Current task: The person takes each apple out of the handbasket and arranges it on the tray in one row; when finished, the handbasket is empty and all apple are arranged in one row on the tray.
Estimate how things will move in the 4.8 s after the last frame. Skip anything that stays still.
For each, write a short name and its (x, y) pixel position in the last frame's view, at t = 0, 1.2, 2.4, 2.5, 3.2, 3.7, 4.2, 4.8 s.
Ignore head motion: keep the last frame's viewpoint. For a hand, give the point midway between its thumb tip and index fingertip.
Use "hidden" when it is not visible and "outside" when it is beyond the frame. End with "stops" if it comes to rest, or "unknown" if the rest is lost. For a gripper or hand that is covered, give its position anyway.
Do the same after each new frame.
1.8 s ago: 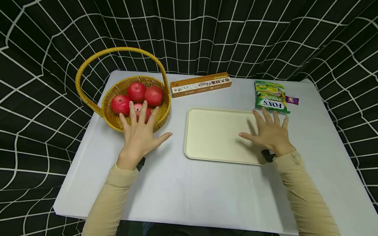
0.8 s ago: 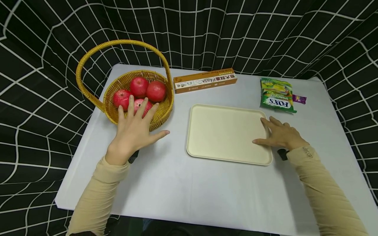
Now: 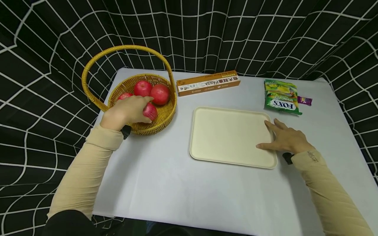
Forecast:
pink-red striped apple: (148, 112) (148, 113) (160, 109) (163, 110) (194, 120) (207, 123) (211, 122) (213, 120)
left hand: (155, 110) (154, 115) (164, 108) (168, 110) (200, 121) (212, 123) (218, 122) (221, 118)

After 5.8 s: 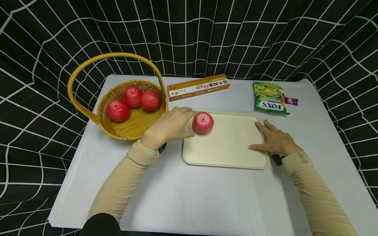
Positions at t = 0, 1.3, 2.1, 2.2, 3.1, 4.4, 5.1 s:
red apple: (118, 111) (118, 111) (123, 110) (123, 110) (124, 114) (127, 112) (134, 109)
left hand: (199, 124) (143, 112) (129, 109) (128, 109) (127, 113) (130, 112) (134, 109)

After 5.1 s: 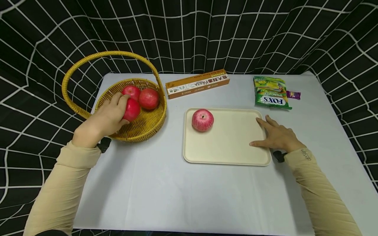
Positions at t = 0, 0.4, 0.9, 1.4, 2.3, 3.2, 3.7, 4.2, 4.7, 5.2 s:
red apple: (130, 109) (142, 115) (172, 121) (203, 123) (230, 123) stops
left hand: (132, 108) (145, 115) (174, 121) (206, 123) (236, 123) (240, 123) (239, 123) (244, 123) (238, 125) (221, 125)

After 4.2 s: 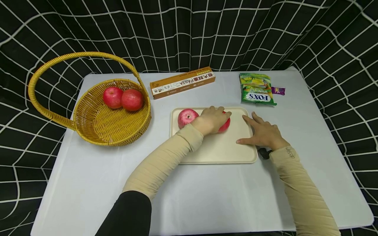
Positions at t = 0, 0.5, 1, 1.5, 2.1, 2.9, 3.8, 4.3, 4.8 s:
left hand: (230, 121) (224, 124) (207, 125) (180, 120) (141, 107) (139, 98) (140, 101) stops

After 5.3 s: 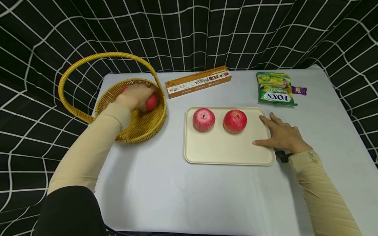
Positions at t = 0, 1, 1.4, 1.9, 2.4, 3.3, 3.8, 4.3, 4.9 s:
red apple: (149, 101) (150, 103) (155, 110) (171, 123) (188, 136) (222, 144) (236, 147) (240, 148) (239, 148)
left hand: (154, 100) (154, 104) (159, 111) (175, 125) (192, 138) (226, 146) (239, 148) (243, 148) (238, 148)

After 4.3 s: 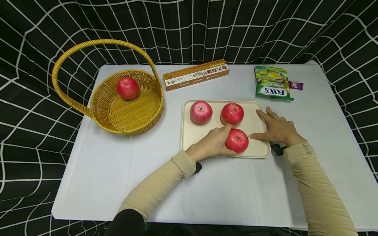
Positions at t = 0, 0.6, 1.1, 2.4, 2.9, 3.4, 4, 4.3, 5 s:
left hand: (239, 141) (234, 141) (220, 136) (154, 100) (141, 91) (139, 90) stops

